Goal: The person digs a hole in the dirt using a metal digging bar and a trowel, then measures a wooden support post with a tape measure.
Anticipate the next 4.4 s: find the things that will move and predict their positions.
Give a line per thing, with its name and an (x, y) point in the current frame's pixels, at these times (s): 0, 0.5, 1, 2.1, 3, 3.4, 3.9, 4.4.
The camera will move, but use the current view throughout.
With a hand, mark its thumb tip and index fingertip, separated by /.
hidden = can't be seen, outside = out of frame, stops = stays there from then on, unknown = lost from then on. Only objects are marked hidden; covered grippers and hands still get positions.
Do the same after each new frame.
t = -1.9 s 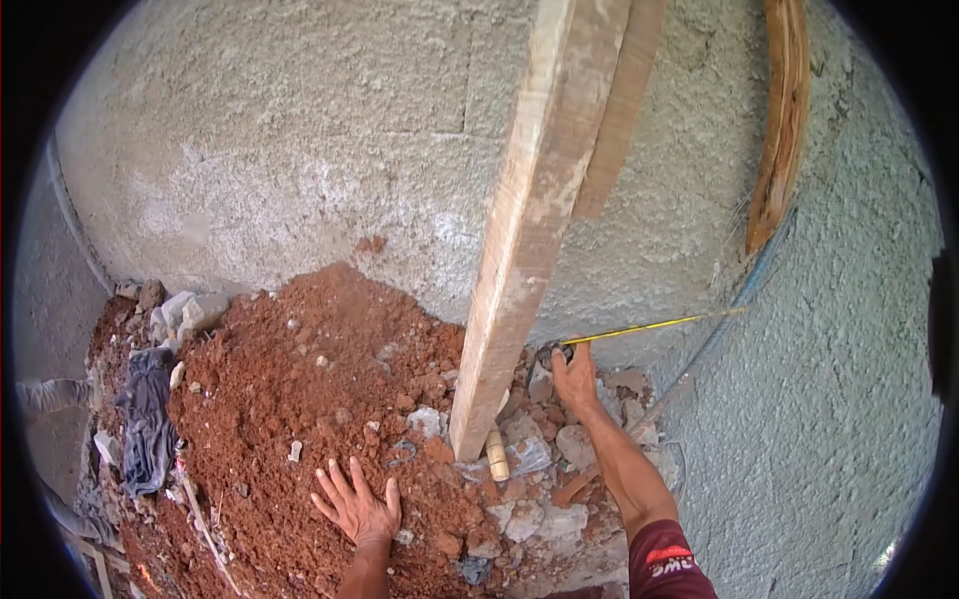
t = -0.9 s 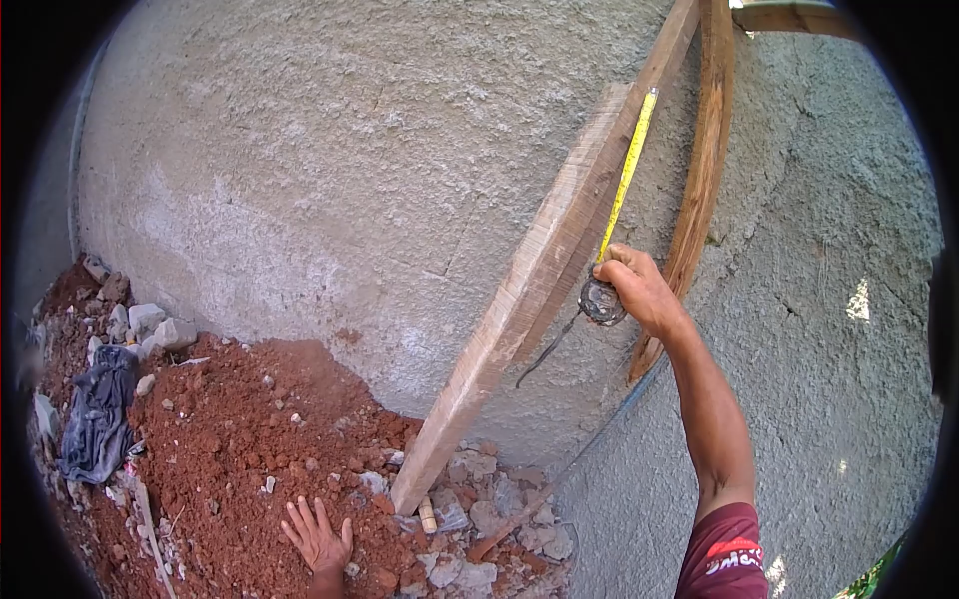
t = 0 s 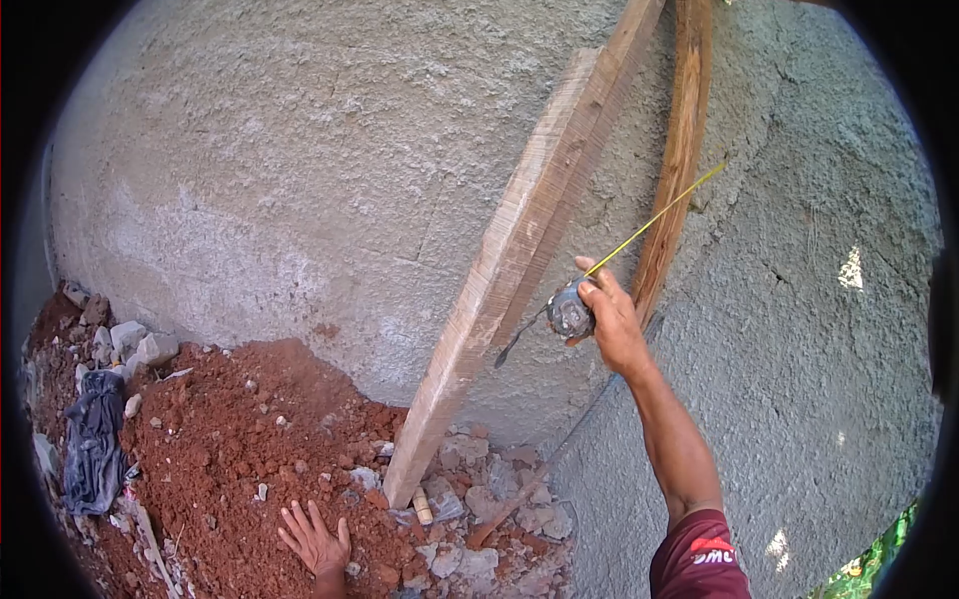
tape measure with yellow blade: (571, 311) (645, 198) (633, 34) (594, 39) hidden hidden hidden hidden
metal trowel with wooden handle: (418, 491) (418, 491) (418, 491) (418, 491) (418, 491) (418, 491) (427, 480) outside
right hand: (583, 289)/(574, 271) (671, 182)/(676, 182) (653, 22)/(662, 40) (606, 36)/(655, 67) outside outside outside outside

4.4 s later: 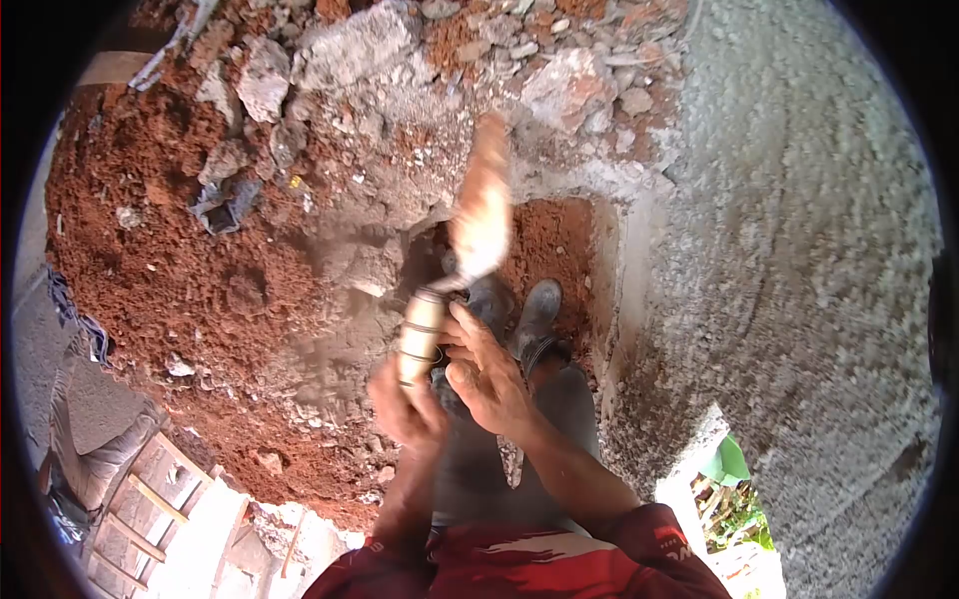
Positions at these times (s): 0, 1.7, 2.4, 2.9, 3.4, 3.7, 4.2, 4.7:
metal trowel with wooden handle: (465, 273) (526, 264) (552, 249) (542, 235) (535, 233) (487, 253) (488, 250) (484, 257)
left hand: (411, 371)/(395, 349) (506, 321)/(498, 316) (499, 315)/(497, 313) (492, 307)/(492, 306) (494, 306)/(493, 305) (494, 315)/(494, 310) (496, 319)/(494, 314) (497, 323)/(495, 321)
right hand: (447, 361)/(460, 309) (513, 289)/(520, 288) (537, 261)/(545, 257) (531, 246)/(535, 249) (510, 261)/(518, 258) (484, 284)/(490, 281) (484, 286)/(488, 281) (480, 291)/(483, 287)

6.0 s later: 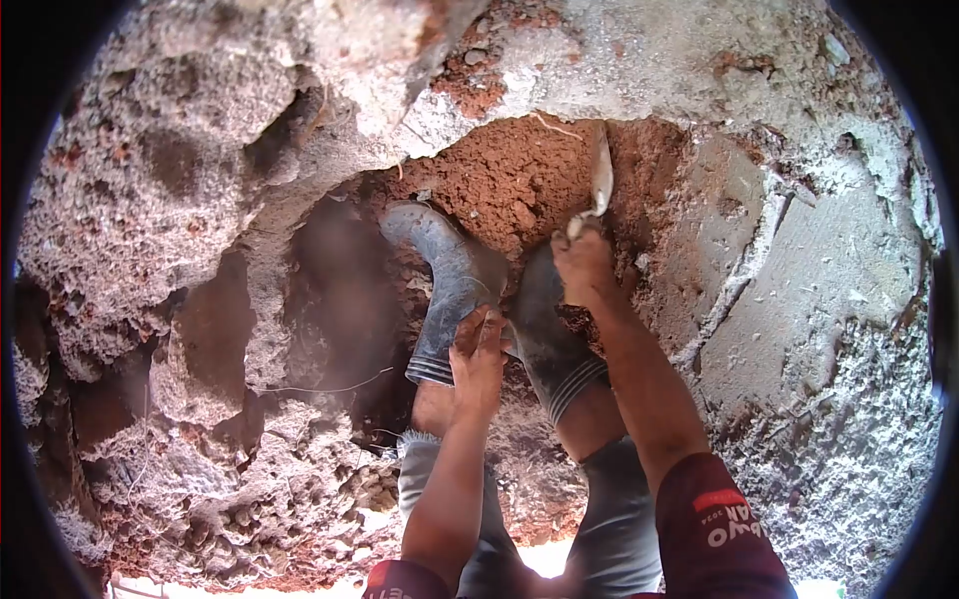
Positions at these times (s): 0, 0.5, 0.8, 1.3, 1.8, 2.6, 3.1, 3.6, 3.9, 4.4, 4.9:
metal trowel with wooden handle: (596, 210) (565, 217) (586, 215) (531, 238) (579, 220) (532, 246) (589, 560) hidden (643, 308) (533, 233) (557, 234)
left hand: (494, 316)/(489, 310) (488, 313)/(489, 310) (484, 310)/(484, 306) (490, 310)/(482, 305) (464, 170)/(401, 147) (535, 191)/(501, 163) (649, 562)/(542, 519) unknown
right hand: (557, 235)/(571, 230) (534, 257)/(551, 247) (546, 253)/(554, 256) (512, 276)/(523, 259) (551, 249)/(563, 243) (526, 280)/(527, 260) outside/(577, 568) unknown

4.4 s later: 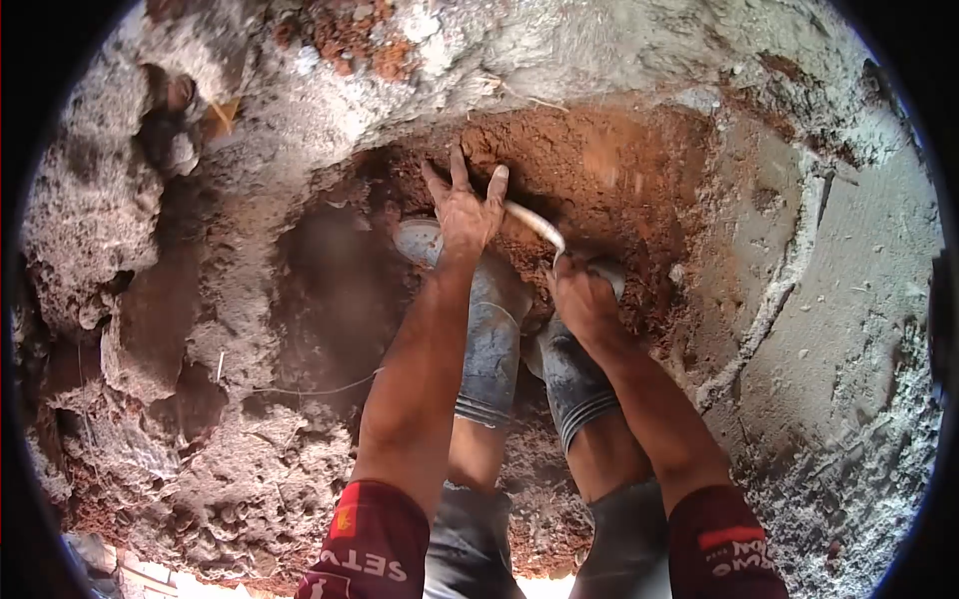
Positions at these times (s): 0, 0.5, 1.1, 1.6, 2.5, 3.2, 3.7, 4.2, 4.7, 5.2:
metal trowel with wooden handle: (559, 246) (586, 248) (570, 242) (597, 353) (637, 223) (560, 264) (564, 263) (562, 237) (518, 246) outside
left hand: (505, 174)/(445, 152) (529, 192)/(493, 158) (534, 176)/(487, 157) (619, 270)/(586, 225) (511, 366)/(502, 352) (510, 322)/(496, 308) (515, 317)/(505, 307) (488, 169)/(426, 154) (497, 171)/(462, 156) unknown
right hand: (561, 272)/(572, 271) (584, 289)/(594, 274) (552, 280)/(562, 267) (561, 409)/(572, 378) (592, 251)/(605, 245) (552, 288)/(558, 294) (558, 284)/(563, 287) (543, 258)/(543, 260) (511, 287)/(511, 272) outside

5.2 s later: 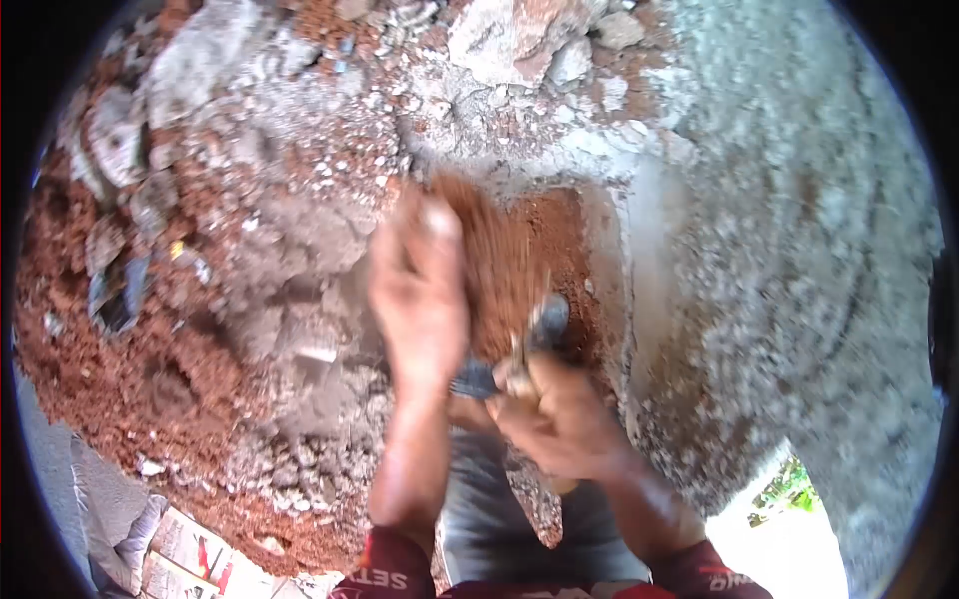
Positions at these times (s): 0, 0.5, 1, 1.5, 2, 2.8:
metal trowel with wooden handle: (518, 341) (558, 295) (513, 297) (570, 271) (557, 271) (513, 308)
whitish concrete chunk: hidden hidden (510, 239) (510, 239) (510, 239) (504, 269)
left hand: (441, 224)/(413, 208) (442, 309)/(437, 297) (457, 258)/(437, 247) (470, 249)/(441, 232) (465, 243)/(439, 230) (496, 262)/(480, 258)
right hand: (501, 393)/(504, 370) (550, 320)/(557, 313) (512, 323)/(519, 310) (542, 283)/(547, 287) (524, 285)/(530, 286) (506, 331)/(511, 319)

